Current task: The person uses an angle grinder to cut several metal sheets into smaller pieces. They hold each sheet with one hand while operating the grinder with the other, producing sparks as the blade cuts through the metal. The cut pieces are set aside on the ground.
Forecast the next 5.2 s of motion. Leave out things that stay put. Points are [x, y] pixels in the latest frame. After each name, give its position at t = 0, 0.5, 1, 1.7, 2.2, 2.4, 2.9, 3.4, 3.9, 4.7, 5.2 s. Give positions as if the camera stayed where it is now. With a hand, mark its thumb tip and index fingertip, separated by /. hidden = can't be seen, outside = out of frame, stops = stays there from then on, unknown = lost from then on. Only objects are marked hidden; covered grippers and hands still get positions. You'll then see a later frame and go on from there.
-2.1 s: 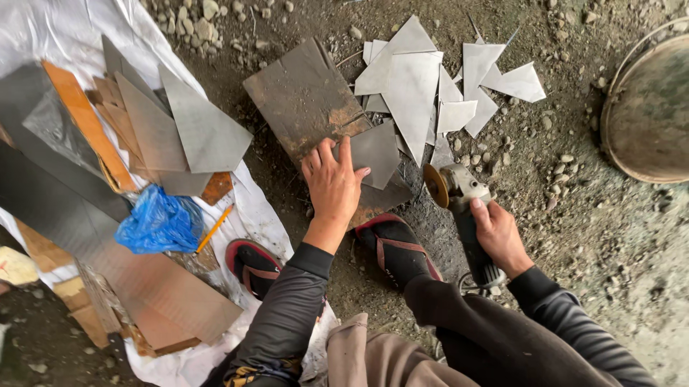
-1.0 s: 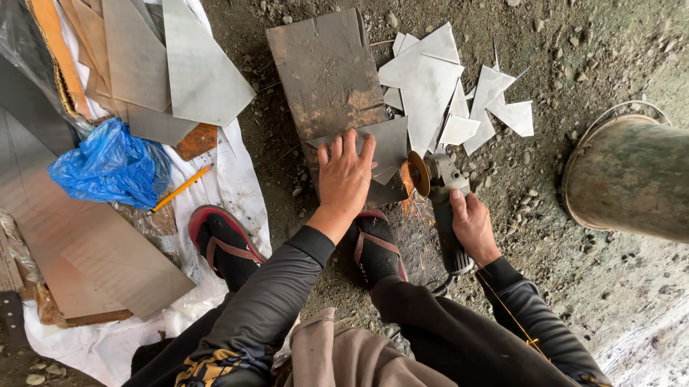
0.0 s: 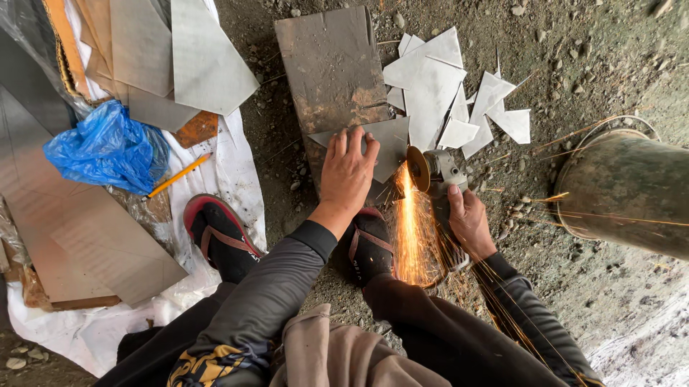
angle grinder: [445, 204] [442, 209] [444, 205] [443, 197] [442, 198] [442, 198] [448, 212] [445, 221] [441, 203] [442, 193] [441, 189]
right hand: [452, 187]/[455, 205] [451, 191]/[450, 208] [452, 187]/[449, 203] [453, 179]/[445, 186] [452, 180]/[445, 195] [452, 181]/[445, 188] [462, 195]/[458, 213] [457, 205]/[452, 217] [449, 184]/[448, 196] [450, 173]/[451, 197] [451, 171]/[446, 178]

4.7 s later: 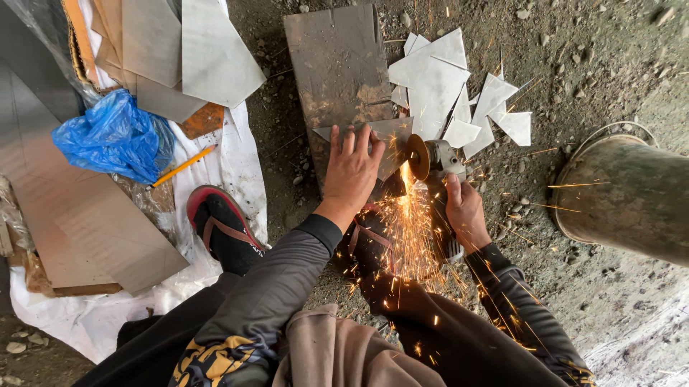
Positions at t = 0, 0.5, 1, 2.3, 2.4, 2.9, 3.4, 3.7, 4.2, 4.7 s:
angle grinder: [442, 195] [442, 191] [441, 186] [439, 183] [442, 181] [427, 170] [429, 178] stops
pointed grey metal sheet piece: [386, 141] [386, 140] [385, 142] [381, 143] [379, 145] [367, 142] [373, 146] stops
left hand: [371, 156]/[372, 138] [371, 157]/[373, 139] [368, 157]/[372, 139] [371, 160]/[377, 147] [373, 159]/[379, 144] [357, 159]/[361, 144] [366, 165]/[370, 149] stops
right hand: [451, 175]/[451, 199] [452, 172]/[447, 180] [449, 168]/[442, 181] [450, 162]/[449, 177] [452, 161]/[449, 170] [433, 160]/[433, 183] [441, 160]/[435, 174] [437, 157]/[439, 183] [441, 157]/[438, 179] [441, 152]/[439, 175]

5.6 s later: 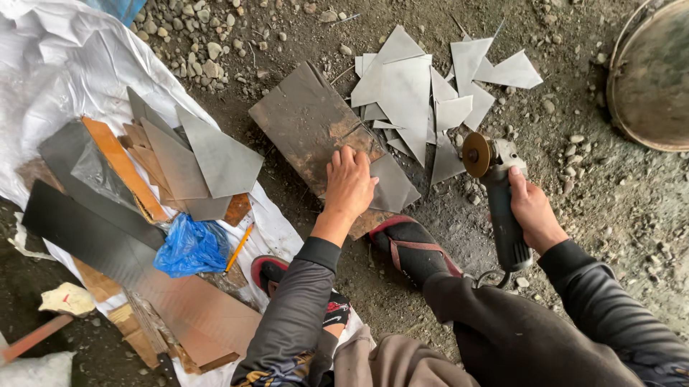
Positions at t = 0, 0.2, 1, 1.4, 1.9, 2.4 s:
angle grinder: [503, 200] [497, 204] [491, 211] [497, 213] [488, 212] [459, 202]
pointed grey metal sheet piece: [385, 183] [394, 200] [386, 207] [373, 147] stops
left hand: [375, 178]/[362, 164] [380, 189]/[385, 178] [378, 226]/[379, 231] [360, 160]/[348, 164] [359, 159]/[339, 145] [357, 154]/[347, 131]
right hand: [516, 170]/[500, 191] [508, 175]/[495, 196] [503, 182]/[491, 200] [509, 184]/[494, 204] [499, 187]/[491, 207] [459, 181]/[470, 197]

